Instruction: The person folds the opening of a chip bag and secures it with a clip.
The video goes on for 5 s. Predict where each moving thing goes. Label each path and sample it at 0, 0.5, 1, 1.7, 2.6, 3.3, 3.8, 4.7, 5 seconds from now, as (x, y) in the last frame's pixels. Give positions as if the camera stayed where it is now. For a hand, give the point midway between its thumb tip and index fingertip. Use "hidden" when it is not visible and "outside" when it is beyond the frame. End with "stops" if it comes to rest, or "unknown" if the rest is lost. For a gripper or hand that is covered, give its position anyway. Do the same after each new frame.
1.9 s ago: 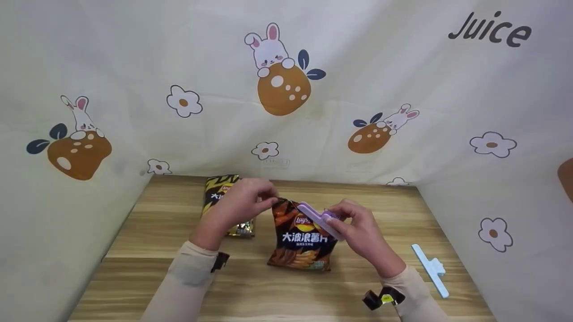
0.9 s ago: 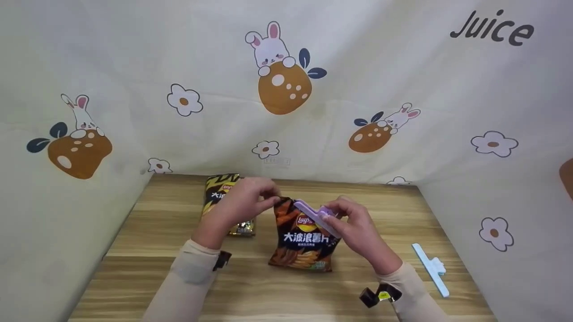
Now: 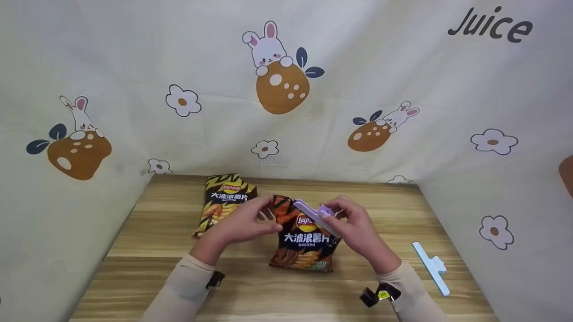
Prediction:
orange and black chip bag: (304, 237) (305, 236) (306, 235) (312, 232) (319, 226) (328, 217) (336, 213) (349, 205) (351, 202)
purple bag clip: (318, 217) (318, 217) (319, 213) (325, 208) (332, 200) (339, 191) (344, 186) (354, 176) (355, 174)
left hand: (279, 220) (285, 247) (285, 256) (289, 252) (294, 251) (306, 244) (315, 239) (332, 231) (335, 230)
right hand: (317, 214) (317, 214) (317, 210) (326, 206) (332, 196) (338, 186) (342, 180) (354, 173) (356, 171)

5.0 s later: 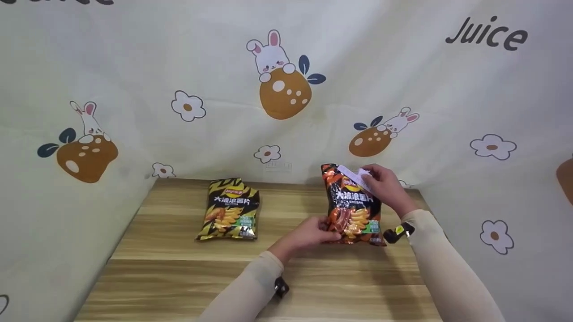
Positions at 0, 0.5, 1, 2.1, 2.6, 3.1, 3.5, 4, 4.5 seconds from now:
purple bag clip: (356, 178) (359, 175) (362, 174) (354, 189) (353, 191) stops
right hand: (357, 175) (361, 172) (365, 171) (356, 186) (356, 189) (356, 191) (356, 194) (356, 196) (359, 190)

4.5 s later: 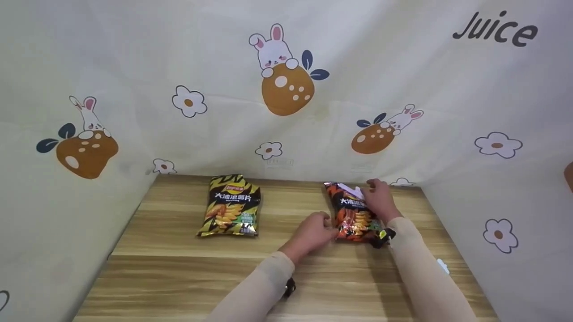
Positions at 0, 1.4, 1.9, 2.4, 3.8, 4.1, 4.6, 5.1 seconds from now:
yellow and black chip bag: (232, 207) (232, 207) (232, 207) (232, 206) (234, 205) (236, 205) (236, 205) (242, 199)
left hand: (330, 227) (280, 231) (238, 203) (204, 191) (219, 193) (223, 197) (225, 198) (233, 194)
right hand: (361, 188) (330, 230) (300, 213) (274, 196) (241, 200) (240, 204) (240, 207) (248, 200)

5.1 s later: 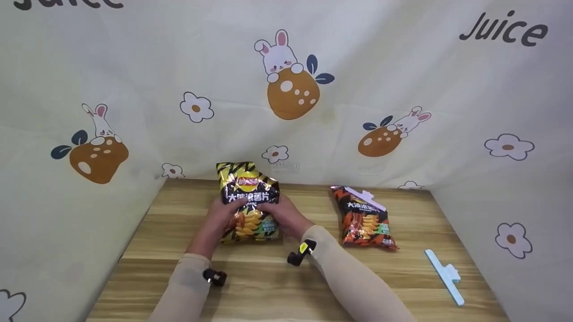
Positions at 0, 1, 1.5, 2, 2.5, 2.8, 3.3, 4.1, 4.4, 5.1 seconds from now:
yellow and black chip bag: (249, 203) (284, 198) (297, 199) (309, 202) (318, 204) (319, 210) (316, 228) (313, 241) stops
left hand: (240, 198) (276, 195) (287, 196) (302, 200) (311, 204) (311, 208) (311, 226) (306, 238) stops
right hand: (254, 204) (291, 200) (307, 200) (321, 202) (330, 206) (330, 213) (329, 228) (322, 242) stops

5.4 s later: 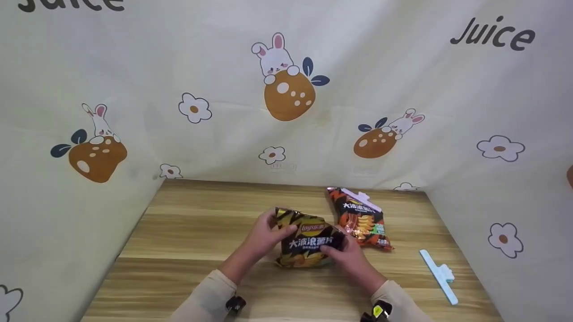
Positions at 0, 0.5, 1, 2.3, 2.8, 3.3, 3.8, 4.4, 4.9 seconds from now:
left hand: (292, 222) (298, 214) (300, 221) (300, 221) (310, 220) stops
right hand: (318, 241) (319, 240) (318, 240) (338, 235) (337, 235) (337, 234) (338, 236) (337, 239) (333, 239)

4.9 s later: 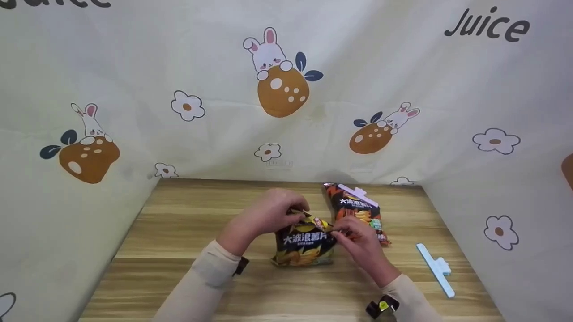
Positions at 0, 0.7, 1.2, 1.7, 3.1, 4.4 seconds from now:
right hand: (329, 235) (328, 232) (328, 231) (341, 224) (435, 261) (427, 264)

